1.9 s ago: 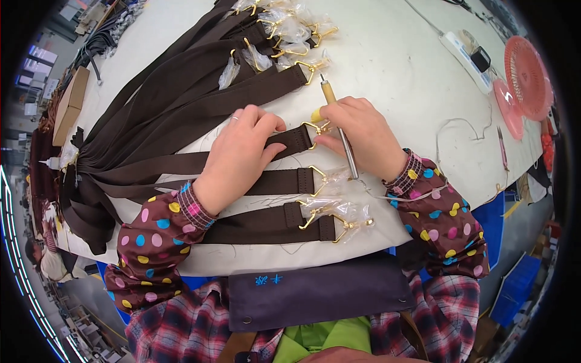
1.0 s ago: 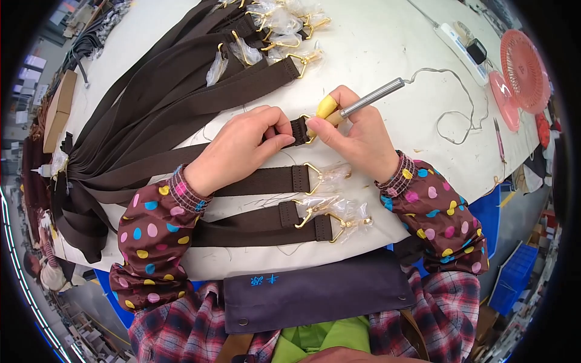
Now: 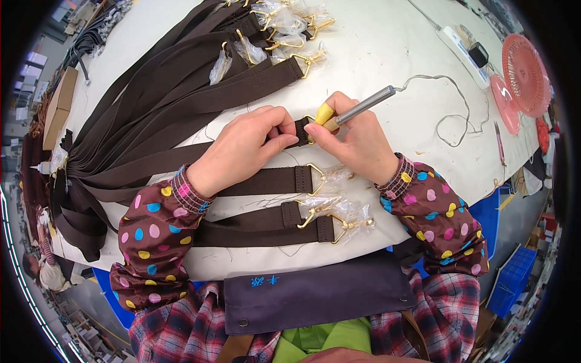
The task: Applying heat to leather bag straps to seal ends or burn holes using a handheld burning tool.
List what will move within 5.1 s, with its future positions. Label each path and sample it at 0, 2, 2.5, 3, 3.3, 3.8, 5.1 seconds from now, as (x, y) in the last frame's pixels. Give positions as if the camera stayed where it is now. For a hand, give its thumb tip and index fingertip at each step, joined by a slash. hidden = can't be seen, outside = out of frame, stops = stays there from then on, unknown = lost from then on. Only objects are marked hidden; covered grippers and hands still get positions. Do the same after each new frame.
pen-shaped burning tool: (352, 113) (350, 104) stops
right hand: (309, 127)/(324, 121) (305, 116)/(324, 106) (306, 117)/(324, 109) (303, 112)/(324, 104) stops

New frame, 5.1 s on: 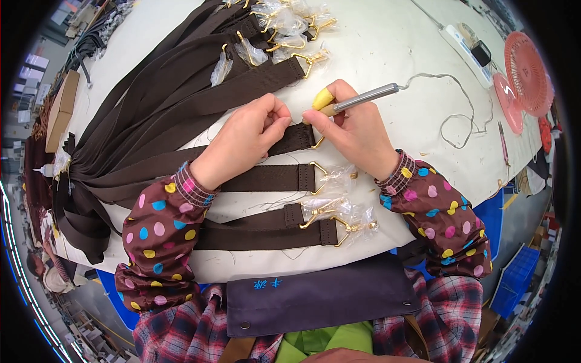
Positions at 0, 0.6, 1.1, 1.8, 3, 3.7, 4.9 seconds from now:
pen-shaped burning tool: (352, 102) (352, 131) (353, 134) (352, 125) (359, 113) (367, 119) (357, 119)
left hand: (291, 125)/(283, 125) (281, 141)/(266, 128) (275, 160)/(273, 139) (288, 146)/(282, 143) (283, 107)/(280, 111) (284, 141)/(288, 127) (299, 141)/(295, 133)
right hand: (307, 115)/(325, 105) (327, 133)/(330, 116) (323, 131)/(321, 118) (315, 137)/(326, 128) (317, 118)/(333, 111) (327, 123)/(341, 117) (317, 132)/(332, 122)

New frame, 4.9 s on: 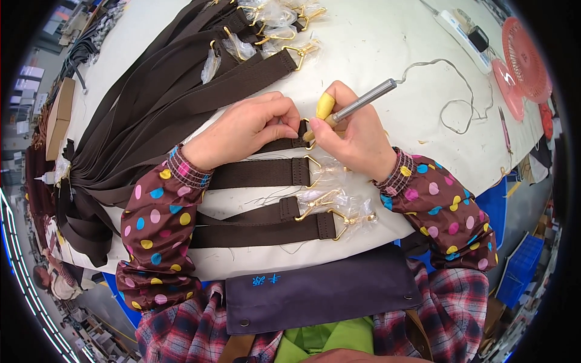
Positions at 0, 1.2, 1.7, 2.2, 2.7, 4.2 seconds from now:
pen-shaped burning tool: (350, 109) (351, 104) (350, 120) (345, 148) (342, 153) (343, 109)
dark brown strap with gold clasp: (283, 142) (280, 140) (277, 138) (277, 178) (277, 169) (277, 169)
dark brown strap with gold clasp: (267, 71) (267, 71) (267, 71) (267, 71) (267, 71) (270, 125)
left hand: (292, 133)/(288, 126) (285, 108)/(279, 108) (285, 130)/(273, 114) (271, 165)/(262, 153) (216, 128)/(207, 113) (279, 153)/(284, 125)
right hand: (309, 124)/(325, 112) (309, 110)/(324, 101) (324, 108)/(319, 98) (321, 140)/(318, 132) (315, 154)/(312, 146) (312, 122)/(315, 92)

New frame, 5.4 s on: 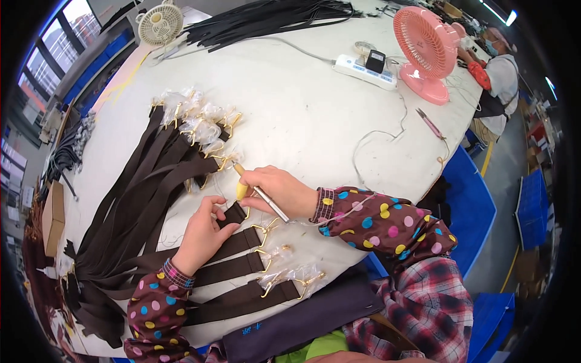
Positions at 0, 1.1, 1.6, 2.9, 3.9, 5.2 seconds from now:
pen-shaped burning tool: (261, 192) (270, 167) (272, 173) (272, 176) (270, 179) (267, 174)
left hand: (236, 226)/(225, 204) (206, 214)/(206, 206) (238, 222)/(234, 210) unknown
right hand: (245, 203)/(246, 192) (240, 192)/(248, 191) (244, 196)/(253, 190) (245, 200)/(257, 187) (243, 203)/(255, 190) (240, 192)/(251, 181)

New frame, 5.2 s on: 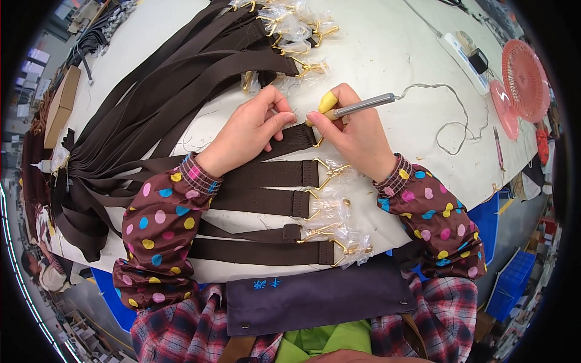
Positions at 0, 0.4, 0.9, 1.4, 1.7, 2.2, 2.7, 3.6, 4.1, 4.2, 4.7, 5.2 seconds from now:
pen-shaped burning tool: (350, 109) (352, 103) (349, 105) (347, 106) (350, 105) (374, 108) (362, 115) (355, 117) (366, 115) (366, 114) (361, 113) (359, 113)
dark brown strap with gold clasp: (288, 142) (287, 142) (287, 143) (288, 142) (287, 142) (297, 135) (290, 137) (288, 137) (293, 136) (295, 136) (292, 143) (292, 142)
left hand: (292, 117)/(283, 116) (287, 127)/(279, 116) (288, 128)/(282, 124) (290, 126)/(283, 122) (289, 123)/(282, 120) (282, 145)/(278, 129) (294, 145)/(290, 133) (293, 139)/(288, 137) (296, 144)/(299, 130) (297, 143)/(301, 130) (304, 138)/(300, 131) (304, 137)/(299, 129)
right hand: (309, 116)/(327, 108) (310, 111)/(328, 105) (306, 113)/(324, 108) (308, 114)/(324, 109) (307, 114)/(325, 107) (334, 106)/(344, 103) (319, 123)/(331, 119) (314, 128)/(330, 122) (324, 121)/(337, 120) (324, 121)/(336, 120) (320, 121)/(332, 120) (321, 121)/(331, 120)

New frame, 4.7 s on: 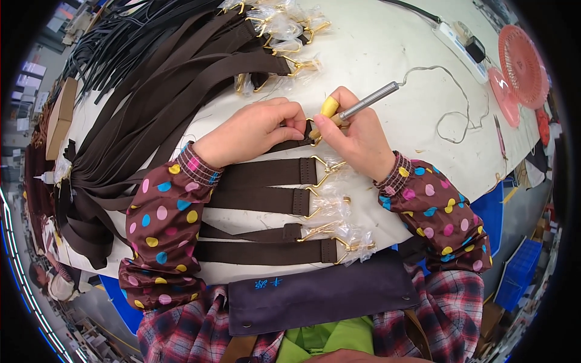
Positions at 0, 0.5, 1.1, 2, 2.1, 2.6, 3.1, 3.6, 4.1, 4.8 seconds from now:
pen-shaped burning tool: (356, 109) (354, 109) (352, 102) (349, 102) (350, 102) (354, 100) (353, 101) (363, 104) (354, 159) (349, 152)
dark brown strap with gold clasp: (288, 142) (288, 142) (287, 138) (288, 138) (288, 138) (288, 139) (289, 138) (286, 138) (287, 174) (277, 195)
left hand: (300, 137)/(295, 130) (300, 136)/(295, 128) (293, 116)/(287, 118) (295, 115)/(288, 117) (294, 116)/(287, 116) (294, 120)/(288, 114) (295, 117)/(288, 114) (285, 113)/(271, 104) (275, 202)/(271, 181) (188, 175)/(172, 165)
right hand: (315, 119)/(327, 118) (316, 119)/(326, 117) (311, 109)/(327, 106) (308, 111)/(325, 105) (309, 110)/(325, 105) (314, 107)/(331, 104) (314, 106)/(329, 104) (325, 99)/(332, 96) (325, 149)/(323, 140) (320, 157)/(322, 146)

